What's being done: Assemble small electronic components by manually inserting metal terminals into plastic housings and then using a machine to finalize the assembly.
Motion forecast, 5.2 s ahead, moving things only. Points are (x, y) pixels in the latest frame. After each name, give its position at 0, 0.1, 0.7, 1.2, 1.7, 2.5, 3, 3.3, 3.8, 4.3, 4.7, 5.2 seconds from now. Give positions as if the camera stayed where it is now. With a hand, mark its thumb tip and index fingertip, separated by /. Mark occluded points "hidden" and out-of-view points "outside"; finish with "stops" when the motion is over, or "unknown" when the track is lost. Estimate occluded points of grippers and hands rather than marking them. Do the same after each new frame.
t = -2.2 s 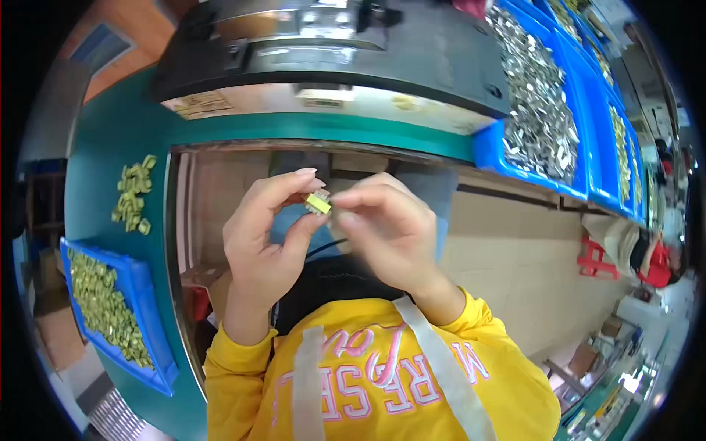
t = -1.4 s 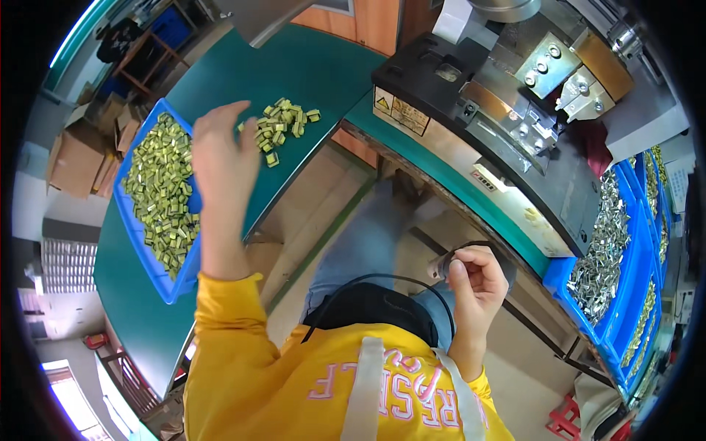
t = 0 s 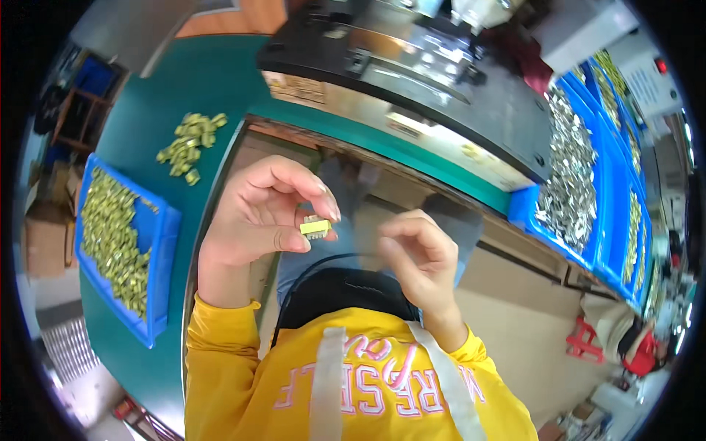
small yellow transformer component: (316, 227) (340, 222) (371, 242) (373, 244) (376, 239) (366, 246) hidden hidden hidden (346, 244) (346, 224) (346, 194)
left hand: (303, 257)/(315, 191) (328, 247)/(341, 184) (363, 264)/(386, 225) (364, 269)/(383, 229) (366, 258)/(382, 221) (366, 262)/(383, 216) (361, 228)/(365, 204) (411, 199)/(424, 188) (439, 202)/(446, 200) (341, 248)/(350, 233) (326, 216)/(335, 203) (350, 210)/(351, 177)
right hand: (383, 242)/(385, 232) (389, 244)/(389, 233) (376, 256)/(384, 244) (379, 253)/(387, 251) (391, 247)/(400, 233) (380, 242)/(383, 233) (386, 242)/(393, 233) (438, 221)/(438, 219) (451, 219)/(452, 220) (351, 248)/(342, 245) (332, 208)/(327, 211) (379, 217)/(385, 200)

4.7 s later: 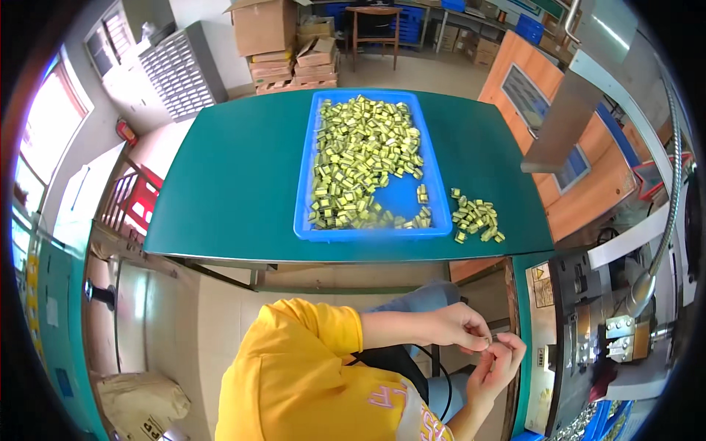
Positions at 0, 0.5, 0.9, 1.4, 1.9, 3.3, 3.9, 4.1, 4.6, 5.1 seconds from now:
small yellow transformer component: (481, 361) (502, 351) (503, 371) (489, 373) (480, 382) (484, 373) (484, 380) (488, 374) (485, 362) (484, 367)
left hand: (483, 348)/(487, 346) (497, 360)/(510, 348) (496, 379)/(510, 365) (477, 377)/(497, 367) (465, 386)/(489, 378) (490, 368)/(502, 359) (479, 380)/(497, 365) (478, 368)/(491, 359) (484, 357)/(492, 358) (479, 367)/(489, 362)
right hand: (488, 348)/(488, 348) (495, 375)/(510, 373) (498, 390)/(512, 387) (493, 385)/(501, 379) (481, 394)/(487, 391) (470, 390)/(494, 370) (478, 382)/(495, 380) (484, 387)/(505, 386) outside outside

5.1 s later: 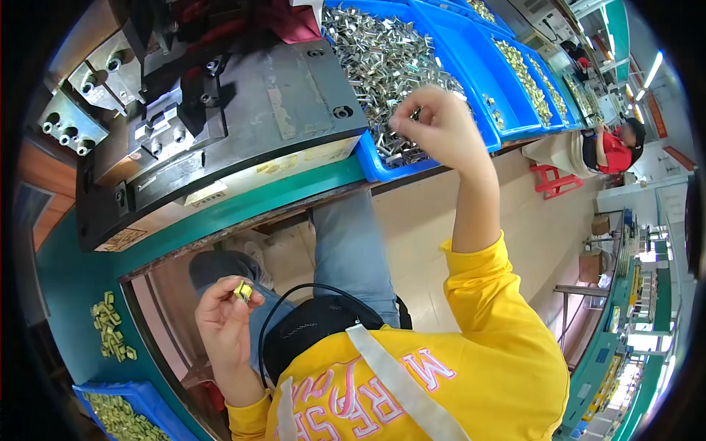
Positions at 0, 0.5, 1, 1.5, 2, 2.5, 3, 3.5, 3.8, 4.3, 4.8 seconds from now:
small yellow transformer component: (243, 291) (242, 290) (251, 278) (247, 282) (253, 283) (253, 283) (252, 288) (251, 287) (255, 288) stops
U-shaped silver metal clip: hidden (414, 77) (335, 195) (275, 271) (272, 276) (269, 274) (270, 278) (267, 275) (264, 281) stops
left hand: (242, 306)/(234, 281) (241, 307)/(234, 276) (248, 293)/(246, 258) (247, 301)/(240, 265) (252, 303)/(242, 268) (251, 300)/(240, 268) (253, 305)/(241, 275) (247, 303)/(243, 273) (251, 304)/(245, 274) (255, 302)/(246, 276) (258, 303)/(248, 278)
right hand: (398, 127)/(404, 121) (423, 84)/(422, 82) (335, 214)/(328, 168) (284, 281)/(264, 243) (280, 285)/(273, 256) (277, 285)/(275, 244) (280, 288)/(267, 269) (280, 284)/(276, 280) (279, 291)/(275, 283) (279, 299)/(275, 287) (279, 310)/(274, 296)

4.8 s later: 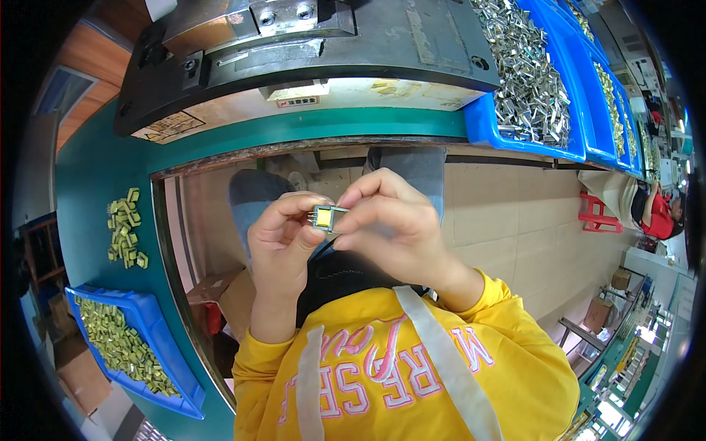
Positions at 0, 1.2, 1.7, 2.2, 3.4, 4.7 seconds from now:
small yellow transformer component: (323, 217) (339, 226) (338, 222) (340, 214) (349, 219) (347, 221)
left hand: (321, 233)/(315, 202) (333, 235)/(307, 190) (335, 230)/(309, 179) (337, 222)/(306, 179) (361, 233)/(316, 196) (367, 238)/(346, 205)
right hand: (341, 246)/(344, 229) (339, 238)/(349, 214) (336, 229)/(351, 209) (344, 226)/(351, 203) (356, 224)/(362, 207) (358, 216)/(357, 199)

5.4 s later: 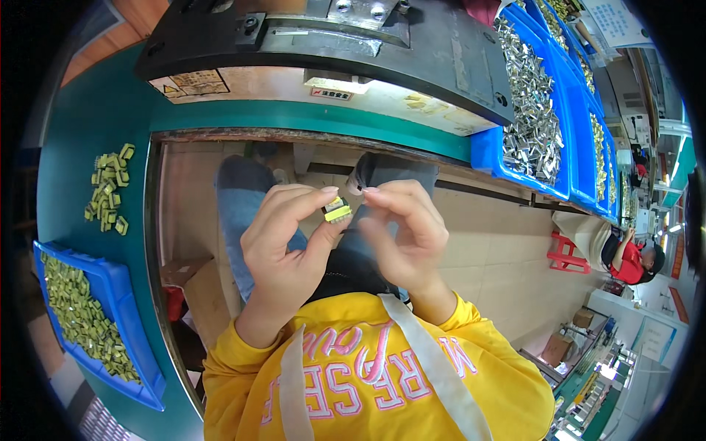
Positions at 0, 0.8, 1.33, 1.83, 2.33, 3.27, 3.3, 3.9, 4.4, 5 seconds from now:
small yellow transformer component: (336, 209) (375, 162) outside outside outside outside outside stops
left hand: (342, 217)/(331, 194) (305, 218)/(290, 177) (303, 219)/(295, 192) (302, 218)/(294, 192) (300, 214)/(293, 189) (274, 233)/(270, 220) (275, 231)/(271, 219) (280, 227)/(276, 219) (284, 224)/(283, 217) (285, 222)/(283, 215)
right hand: (367, 224)/(367, 195) (366, 180)/(374, 144) (378, 12)/(406, 24) (375, 8)/(423, 35) (373, 1)/outside outside outside (384, 205)/(406, 186) (345, 207)/(348, 199) (328, 216)/(332, 206)

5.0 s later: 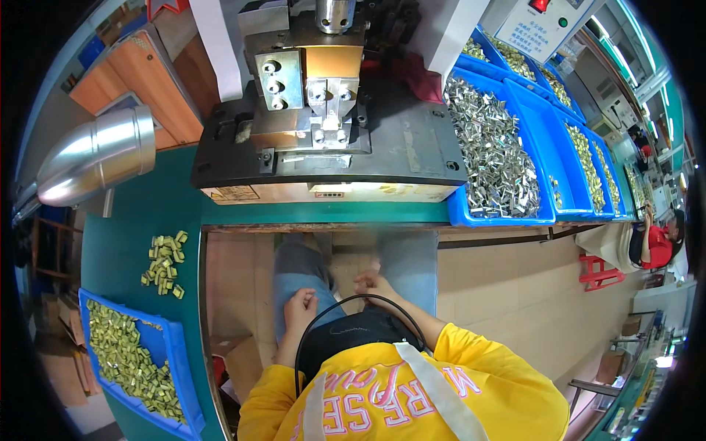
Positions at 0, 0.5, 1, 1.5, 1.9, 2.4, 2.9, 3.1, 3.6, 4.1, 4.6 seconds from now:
small yellow transformer component: (332, 121) (332, 121) (332, 121) (332, 121) (332, 121) (335, 127) (364, 197) (357, 229) (343, 267) stops
left hand: (315, 297)/(313, 291) (316, 293)/(314, 288) (316, 293)/(315, 288) (316, 290)/(314, 285) (315, 291)/(313, 286) (312, 290)/(311, 285) (304, 285)/(306, 279) (305, 261)/(318, 255) (317, 261)/(340, 248) (319, 266)/(338, 252) (319, 265)/(338, 255)
right hand: (352, 289)/(355, 281) (354, 292)/(352, 283) (362, 288)/(357, 285) (368, 235)/(365, 221) (337, 146)/(349, 120) (339, 134)/(341, 128) (361, 204)/(369, 188) (352, 238)/(360, 217) (341, 281)/(346, 256) stops

